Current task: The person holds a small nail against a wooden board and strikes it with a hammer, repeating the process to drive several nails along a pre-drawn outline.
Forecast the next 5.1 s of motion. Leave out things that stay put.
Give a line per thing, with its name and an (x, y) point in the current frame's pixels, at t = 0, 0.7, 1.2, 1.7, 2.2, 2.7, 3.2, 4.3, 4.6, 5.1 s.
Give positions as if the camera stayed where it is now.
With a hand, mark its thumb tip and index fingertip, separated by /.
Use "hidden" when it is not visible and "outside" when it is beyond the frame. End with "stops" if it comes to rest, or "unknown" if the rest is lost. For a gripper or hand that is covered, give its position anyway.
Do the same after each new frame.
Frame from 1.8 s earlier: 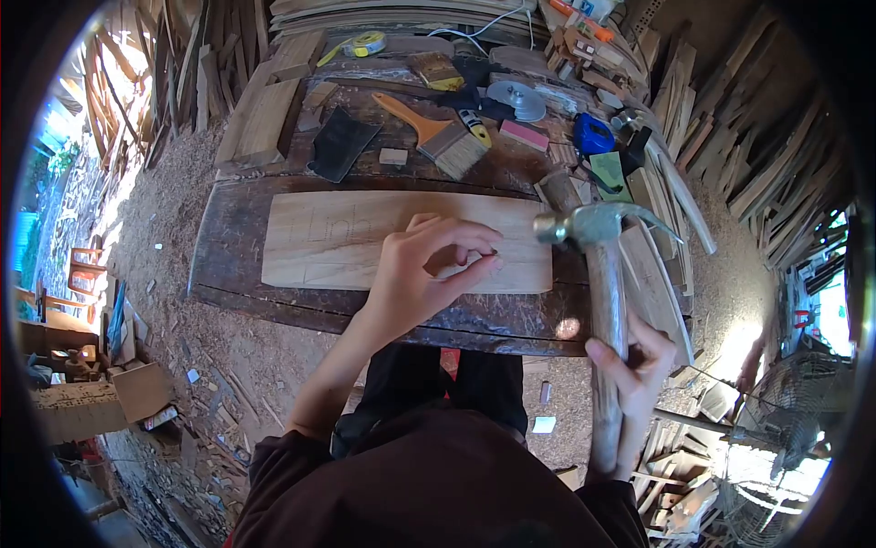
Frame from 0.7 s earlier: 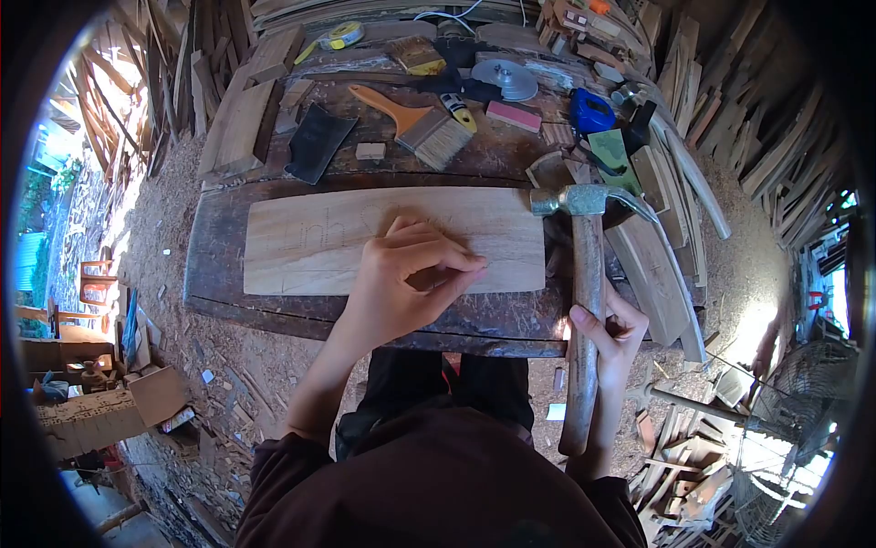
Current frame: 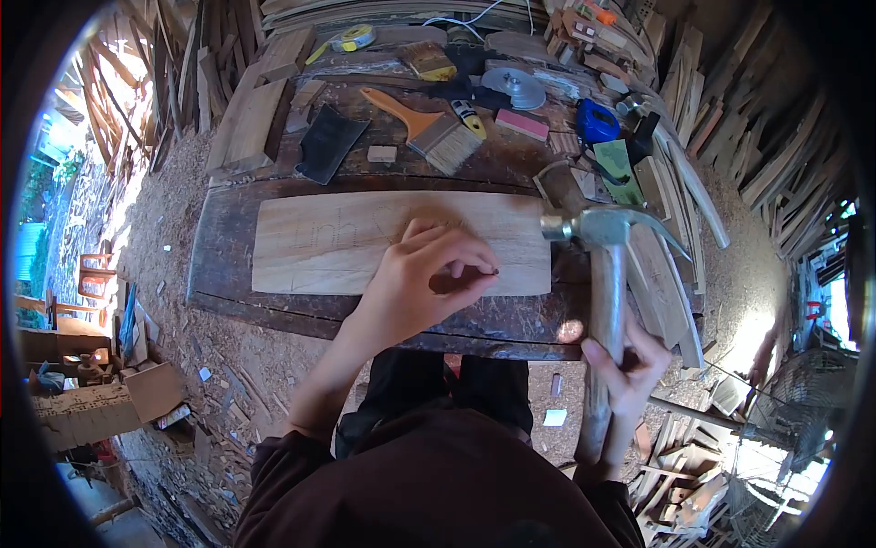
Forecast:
claw hammer with wooden handle: (608, 299) (584, 340) (618, 313) (592, 280) (585, 280) (584, 279) (583, 279) (595, 340) (601, 333) (597, 289)
small metal nail: (495, 271) (493, 276) (492, 269) (489, 267) (494, 269) (494, 268) (497, 268) (494, 277) (486, 267) (458, 230)
left hand: (490, 281)/(481, 273) (487, 284)/(462, 259) (487, 282)/(479, 261) (478, 278)/(477, 273) (480, 279)/(478, 275) (482, 280)/(479, 276) (484, 284)/(483, 276) (484, 285)/(464, 259) (481, 280)/(457, 255) (455, 246)/(448, 223)
right hand: (585, 346)/(612, 295) (575, 390)/(596, 330) (590, 372)/(621, 310) (572, 308)/(588, 266) (568, 306)/(586, 262) (567, 305)/(587, 263) (566, 307)/(586, 263) (573, 392)/(606, 334) (579, 390)/(610, 328) (578, 321)/(593, 272)

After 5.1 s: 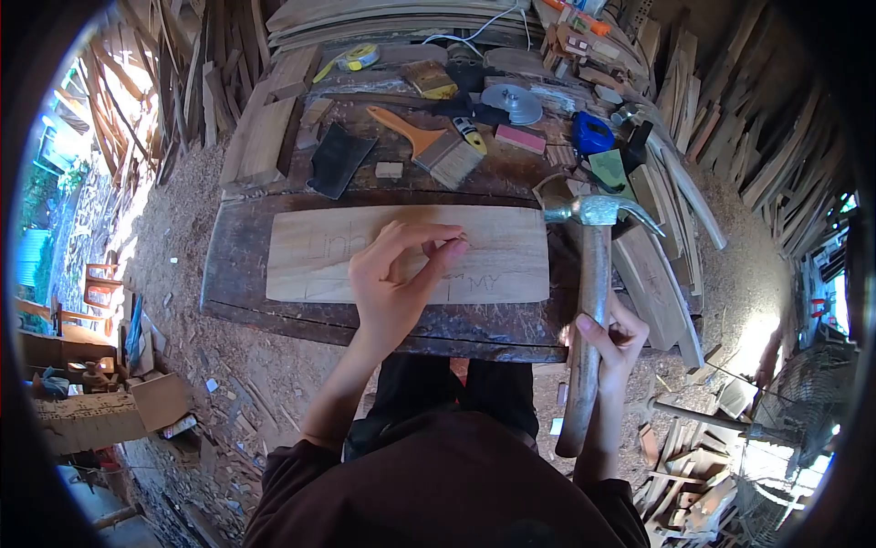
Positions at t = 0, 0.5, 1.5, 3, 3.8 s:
claw hammer with wooden handle: (594, 292) (582, 293) (587, 292) (584, 293) (571, 339)
small metal nail: (461, 240) (469, 248) (484, 263) (497, 262) (491, 274)
left hand: (459, 255)/(453, 233) (377, 215)/(369, 209) (470, 269)/(469, 258) (481, 283)/(493, 264) (481, 288)/(468, 254)
right hand: (576, 322)/(590, 277) (569, 314)/(583, 272) (571, 315)/(588, 272) (567, 317)/(587, 274) (564, 379)/(587, 322)

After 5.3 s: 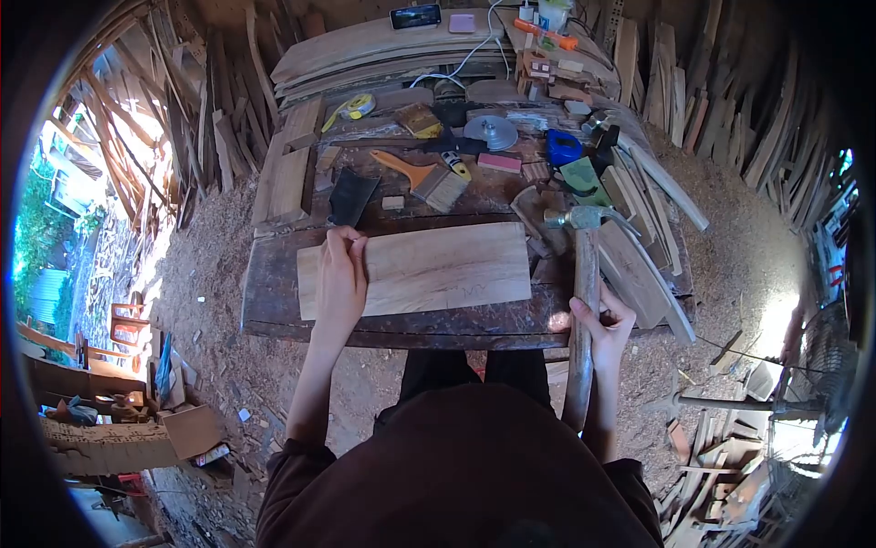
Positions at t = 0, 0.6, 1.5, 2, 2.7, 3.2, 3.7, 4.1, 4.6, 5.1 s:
claw hammer with wooden handle: (586, 292) (585, 293) (585, 286) (585, 285) (584, 285) (583, 287) (583, 288) (584, 288) (565, 308) (549, 322)
small metal nail: hidden hidden (489, 260) (490, 264) (490, 264) (493, 265) (487, 264) (489, 264) (483, 272) (476, 274)
left hand: (362, 243)/(357, 242) (354, 254)/(348, 249) (476, 277)/(481, 261) (479, 278)/(485, 265) (481, 278)/(486, 266) (484, 282)/(489, 269) (480, 279)/(483, 266) (480, 280)/(485, 268) (481, 280)/(474, 252) (477, 284)/(465, 250)
right hand: (572, 304)/(587, 270) (572, 302)/(589, 270) (571, 303)/(588, 269) (570, 303)/(587, 269) (570, 305)/(587, 270) (570, 304)/(586, 271) (570, 301)/(587, 268) (569, 304)/(586, 271) (554, 344)/(573, 295) (553, 355)/(562, 304)

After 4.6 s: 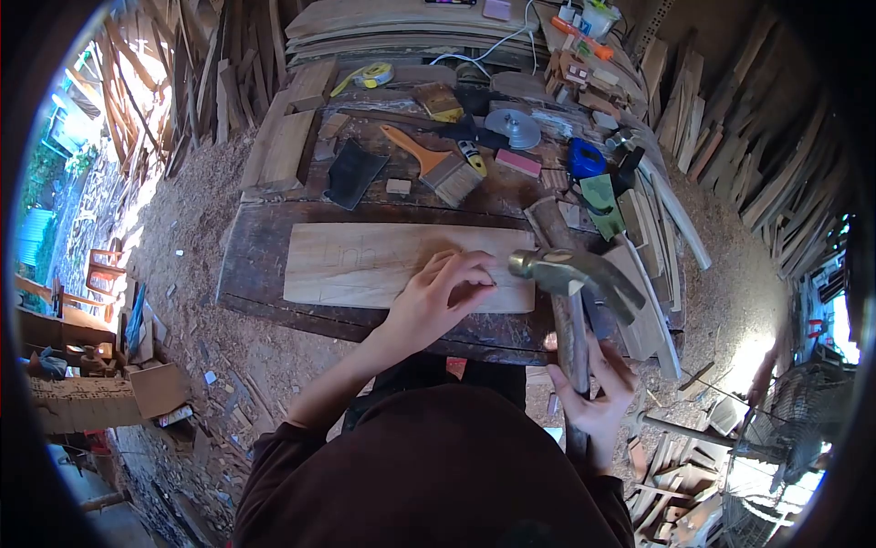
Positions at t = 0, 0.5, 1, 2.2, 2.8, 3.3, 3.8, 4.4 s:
claw hammer with wooden handle: (572, 336) (554, 348) (563, 342) (588, 309) stops
light wooden board with drawn outlines: (409, 266) (409, 266) (409, 266) (413, 282) (415, 269) (393, 255) stops
small metal nail: (493, 284) (485, 285) (492, 281) hidden hidden hidden (508, 282) (512, 279)
left hand: (488, 291)/(488, 262) (483, 295)/(478, 258) (483, 292)/(467, 266) (278, 259)/(275, 254) (304, 224)/(303, 221) (403, 261)/(405, 248) (502, 290)/(499, 280) (507, 289)/(504, 284)
right hand: (554, 369)/(583, 325) (551, 381)/(572, 333) (555, 374)/(570, 328) (572, 319)/(591, 288) stops

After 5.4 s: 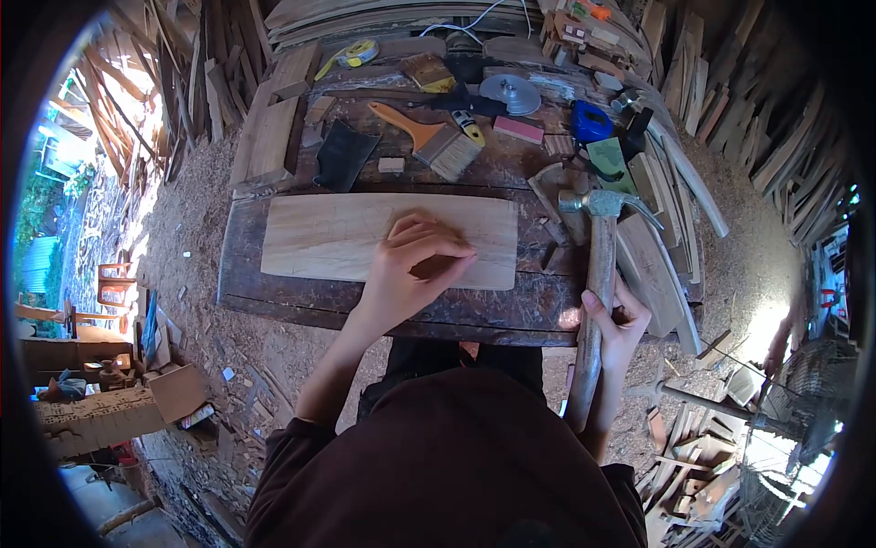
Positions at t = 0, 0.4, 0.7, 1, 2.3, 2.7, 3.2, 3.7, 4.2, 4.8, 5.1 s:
light wooden board with drawn outlines: (389, 240) (389, 240) (389, 240) (389, 240) (389, 240) (388, 243) (399, 260) (395, 248) stops

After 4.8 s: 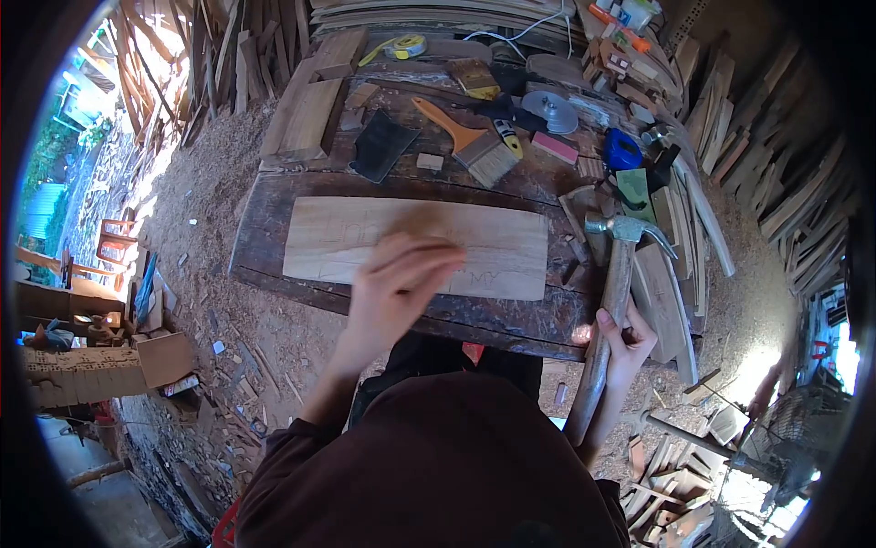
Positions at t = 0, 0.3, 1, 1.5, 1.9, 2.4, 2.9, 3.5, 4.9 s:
left hand: (449, 266)/(451, 250) (510, 277)/(515, 265) (504, 272)/(506, 262) stops

